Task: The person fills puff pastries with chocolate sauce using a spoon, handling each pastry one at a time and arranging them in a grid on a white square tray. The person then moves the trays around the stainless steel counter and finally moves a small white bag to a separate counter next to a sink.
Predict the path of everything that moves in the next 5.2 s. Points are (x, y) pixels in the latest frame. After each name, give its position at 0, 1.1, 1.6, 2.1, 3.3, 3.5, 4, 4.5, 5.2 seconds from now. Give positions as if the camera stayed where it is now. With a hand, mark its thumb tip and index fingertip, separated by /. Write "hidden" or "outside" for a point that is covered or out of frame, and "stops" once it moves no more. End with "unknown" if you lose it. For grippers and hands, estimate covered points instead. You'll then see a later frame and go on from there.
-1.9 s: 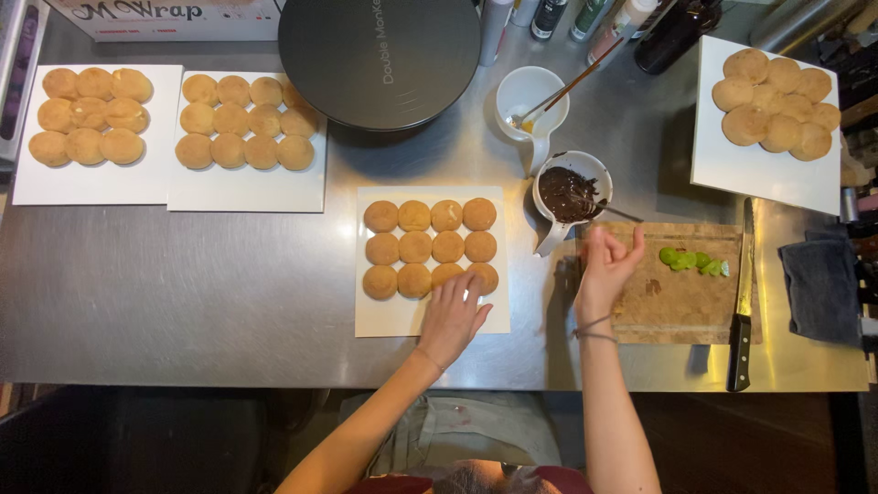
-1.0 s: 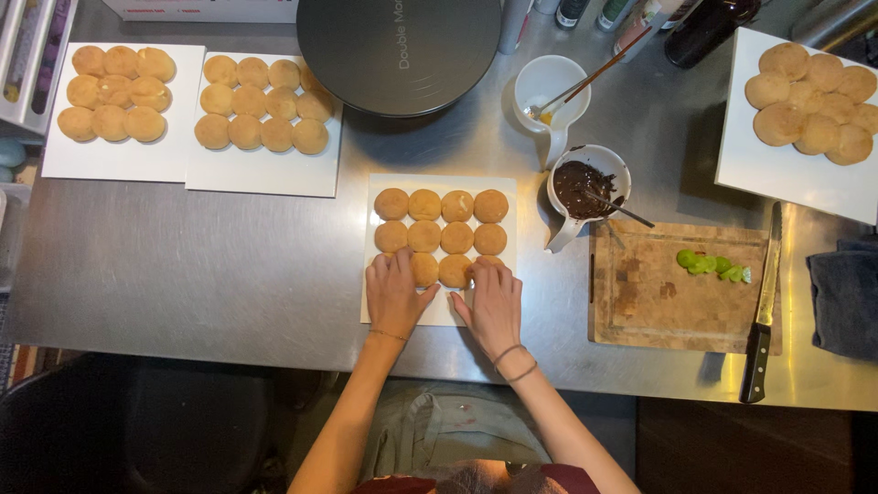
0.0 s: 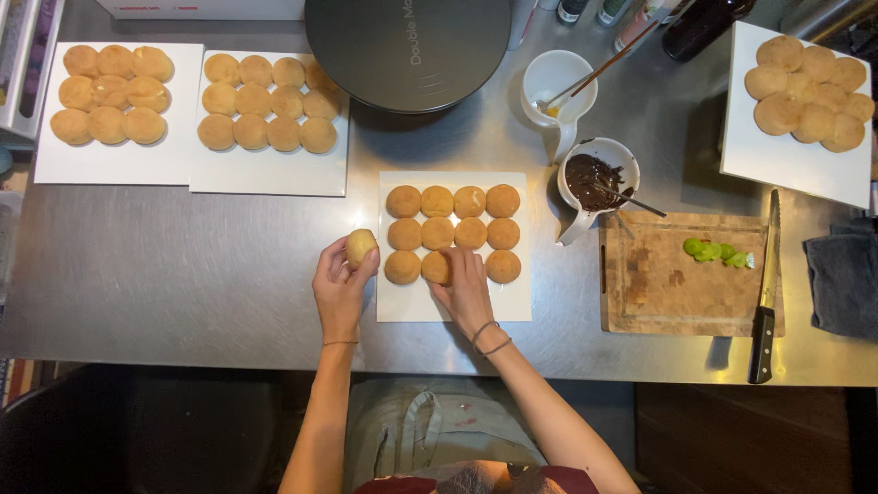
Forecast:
long metal spoon: (634, 202) (634, 202) (634, 202) (634, 202) (628, 191) (625, 204) (596, 272) (520, 295) (528, 283)
round golden puff pastry: (502, 266) (502, 266) (502, 266) (502, 266) (487, 245) (458, 230) (427, 237) (436, 244) (453, 251)
left hand: (373, 254)/(355, 239) (440, 291)/(431, 249) (445, 284)/(426, 245) (493, 289)/(496, 255) (501, 251)/(487, 239) (450, 220)/(466, 222) (419, 236)/(430, 225) (445, 257)/(432, 231) (468, 269)/(440, 235)
right hand: (432, 284)/(444, 251) (461, 289)/(473, 254) (466, 282)/(474, 250) (548, 252)/(556, 244) (656, 202)/(639, 201) (669, 217)/(646, 213) (659, 293)/(632, 294) (531, 312)/(531, 313) (575, 297)/(561, 299)

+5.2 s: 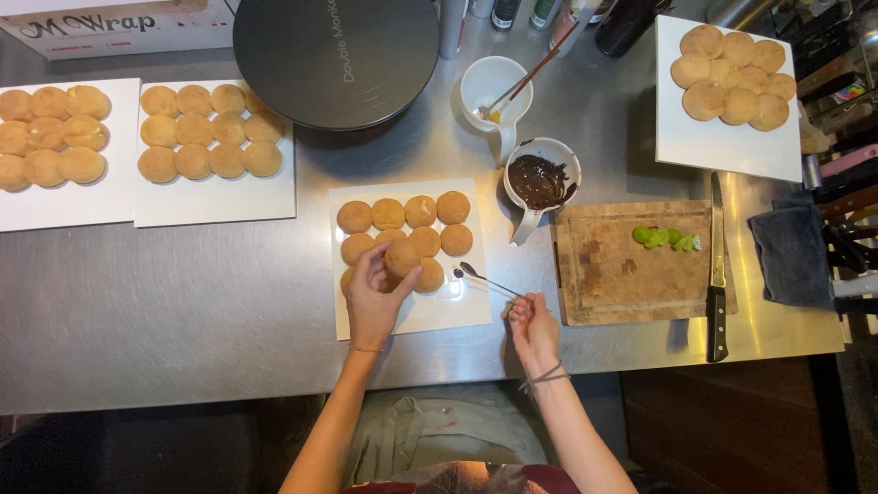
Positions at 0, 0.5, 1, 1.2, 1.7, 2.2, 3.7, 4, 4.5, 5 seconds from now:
long metal spoon: (495, 284) (526, 258) (539, 247) (597, 222) (562, 187) (575, 202) (536, 224) (593, 197) (574, 197) (574, 197)
round golden puff pastry: (402, 257) (466, 271) stops
round golden puff pastry: (456, 240) (456, 240) (456, 240) (456, 240) (464, 223) (397, 202) (430, 205) (467, 234) stops
left hand: (420, 273)/(392, 244) (473, 288)/(459, 251) (474, 290)/(458, 249) (486, 267)/(452, 237) (477, 233)/(459, 208) (377, 189)/(405, 200) (446, 215)/(423, 199) (480, 244)/(456, 220) (488, 233)/(457, 214) (414, 247)/(402, 240)
right hand: (541, 292)/(528, 296) (561, 273)/(552, 276) (589, 261)/(574, 263) (628, 236)/(606, 233) (579, 195)/(568, 196) (600, 212)/(594, 214) (599, 231)/(576, 236) (628, 200)/(607, 200) (503, 244)/(497, 220) (495, 229)/(497, 220)

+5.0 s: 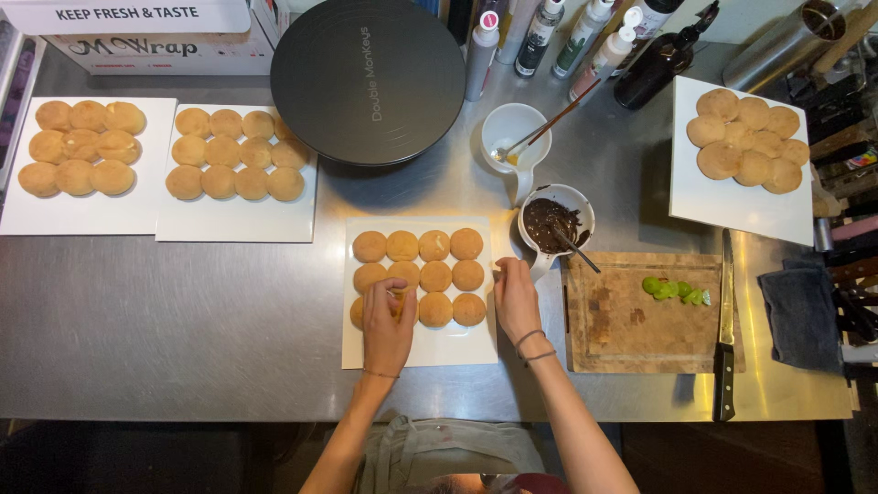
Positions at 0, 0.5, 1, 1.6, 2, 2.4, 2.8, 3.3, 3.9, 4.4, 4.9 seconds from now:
white square tray: (418, 290) (418, 290) (418, 290) (418, 290) (418, 290) (421, 285) (410, 296) (346, 136) (379, 72) stops
glossy white square tray: (240, 172) (240, 172) (240, 172) (240, 172) (240, 172) (240, 172) (240, 172) (240, 172) (240, 172) (247, 182) (388, 278)
left hand: (415, 292)/(404, 283) (462, 243)/(478, 231) (462, 244)/(476, 235) (471, 271)/(473, 257) (366, 301)/(355, 290) (343, 327)/(336, 323) (318, 311)/(329, 308) (195, 167)/(238, 169) (140, 198)/(127, 186) (159, 236)/(162, 239) (318, 346)/(302, 328)
right hand: (497, 276)/(500, 268) (484, 255)/(505, 243) (486, 254)/(510, 240) (619, 323)/(632, 321) (661, 336)/(671, 340) (498, 339)/(503, 310) (491, 330)/(477, 334) (453, 191)/(433, 193) (384, 213)/(384, 210) (319, 217)/(337, 204) (453, 337)/(473, 318)

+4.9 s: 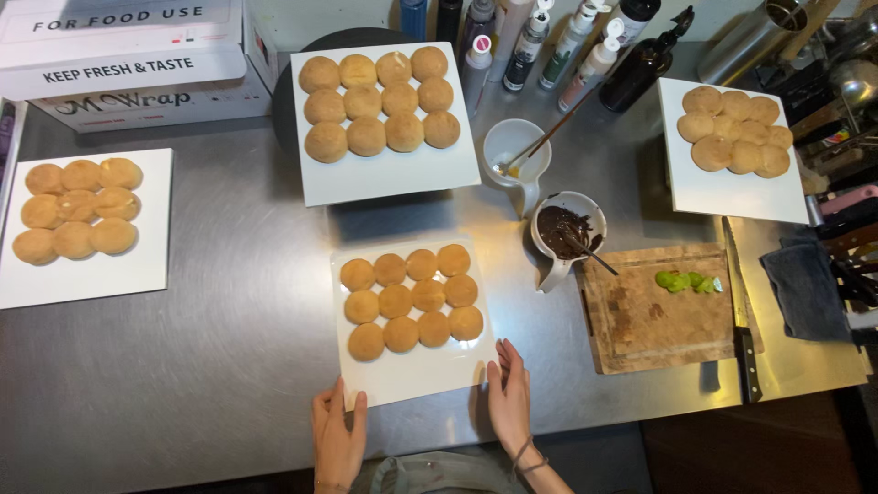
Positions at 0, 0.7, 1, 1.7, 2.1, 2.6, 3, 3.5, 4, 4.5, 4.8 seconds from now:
long metal spoon: (595, 257) (596, 233) (583, 242) (588, 269) (587, 255) (426, 288) (422, 287) (452, 272) (491, 261) (620, 262) (569, 258)
glossy white square tray: (414, 317) (456, 315) stops
round golden puff pastry: (357, 274) (404, 266) (401, 263) (355, 265) (329, 289) (342, 286) (350, 286) (349, 282) (400, 265) (407, 267) (407, 268)
round golden puff pastry: (390, 269) (390, 269) (390, 269) (390, 269) (390, 269) (390, 269) (390, 269) (390, 269) (390, 269) (390, 269) (433, 265)
left hand: (361, 397)/(339, 382) (422, 277)/(402, 247) (424, 281)/(404, 245) (336, 261)/(365, 258) (303, 289)/(335, 277) (318, 285)/(345, 276) (338, 284)/(352, 279) (352, 282)/(345, 274) (414, 274)/(393, 252) (421, 265)/(404, 248) (448, 275)/(435, 244)
right hand: (493, 365)/(507, 342) (615, 236)/(606, 231) (594, 244)/(586, 240) (630, 282)/(621, 275) (612, 264)/(602, 265) (435, 305)/(434, 302) (432, 305)/(432, 301) (491, 280)/(478, 283) (542, 286)/(526, 284) (652, 282)/(633, 275) (580, 263)/(575, 262)

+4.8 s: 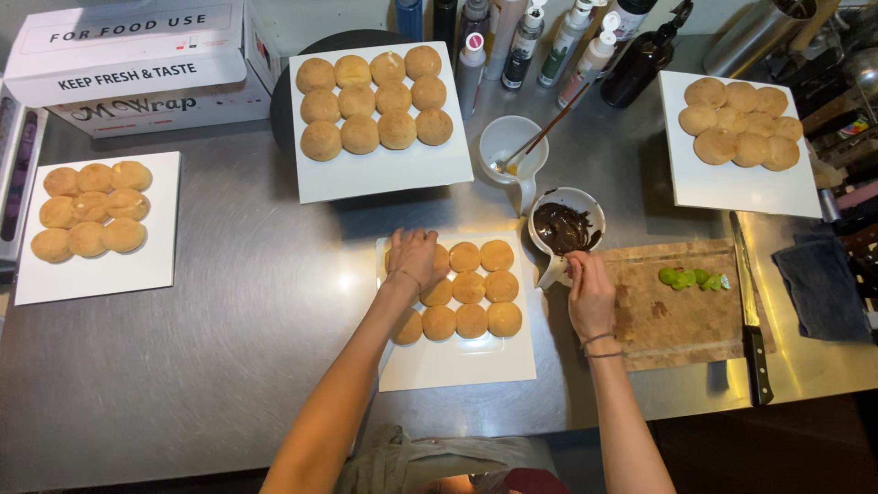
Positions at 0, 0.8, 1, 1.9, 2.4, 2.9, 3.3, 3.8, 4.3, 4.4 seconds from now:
long metal spoon: (568, 252) (609, 258) (502, 264) (459, 272) (494, 264) (627, 276) (576, 257) (612, 267) (557, 259) (521, 265)
round golden puff pastry: (435, 259) (359, 262) (356, 265) (369, 261) (409, 242) (443, 261) stops
round golden puff pastry: (464, 257) (464, 257) (464, 257) (464, 257) (464, 257) (464, 257) (472, 261) (464, 237) (385, 255) (383, 257)
left hand: (448, 268)/(435, 237) (336, 255)/(369, 252) (333, 259)/(363, 257) (373, 262)/(369, 247) (428, 253)/(409, 230) (460, 269)/(445, 248) (488, 272)/(469, 245) (475, 232)/(459, 227) (376, 245)/(390, 240) (381, 248)/(386, 238)
right hand: (577, 257)/(573, 256) (649, 281)/(628, 277) (560, 279)/(538, 277) (478, 288)/(474, 288) (558, 281)/(536, 279) (674, 299)/(649, 290) (582, 269)/(579, 266) (655, 287)/(634, 281) (620, 284)/(598, 282) (570, 283)/(553, 283)

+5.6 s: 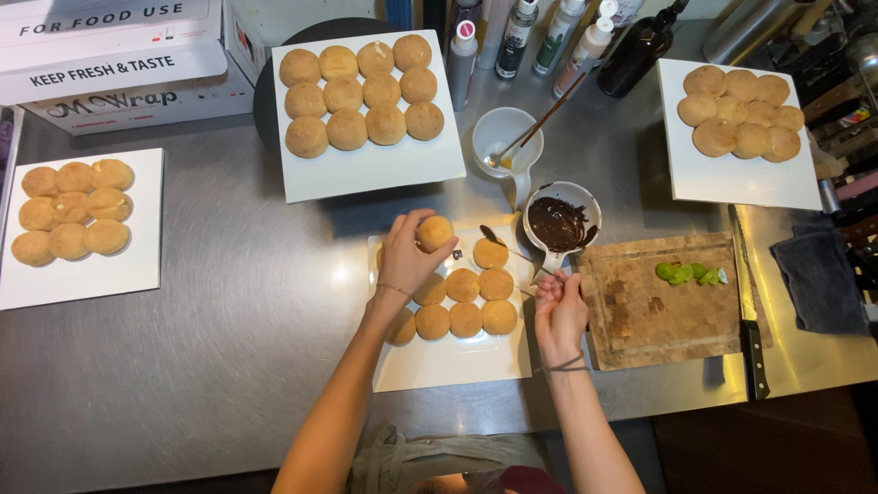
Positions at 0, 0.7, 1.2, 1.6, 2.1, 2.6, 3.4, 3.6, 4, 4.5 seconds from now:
long metal spoon: (520, 257) (629, 251) (600, 242) (609, 261) (513, 272) (522, 269) (633, 254) (621, 242) (584, 245) (602, 244)
round golden puff pastry: (435, 233) (467, 252) stops
round golden puff pastry: (490, 252) (490, 252) (499, 247) (490, 213) (441, 232) (468, 224) (500, 250) (500, 255) (491, 251) (491, 251)
left hand: (454, 244)/(433, 218) (489, 252)/(471, 227) (514, 260)/(502, 232) (486, 199)/(494, 203) (450, 220)/(450, 219) (486, 228)/(466, 212) (516, 249)/(501, 240) (506, 234)/(497, 232) (392, 292)/(370, 273) (411, 301)/(384, 273)
right hand: (580, 274)/(558, 274) (664, 273)/(645, 267) (632, 258)/(617, 256) (637, 279)/(630, 275) (520, 293)/(523, 289) (532, 289)/(532, 287) (687, 287)/(661, 278) (667, 262)/(645, 258) (596, 254)/(588, 257) (629, 270)/(625, 267)

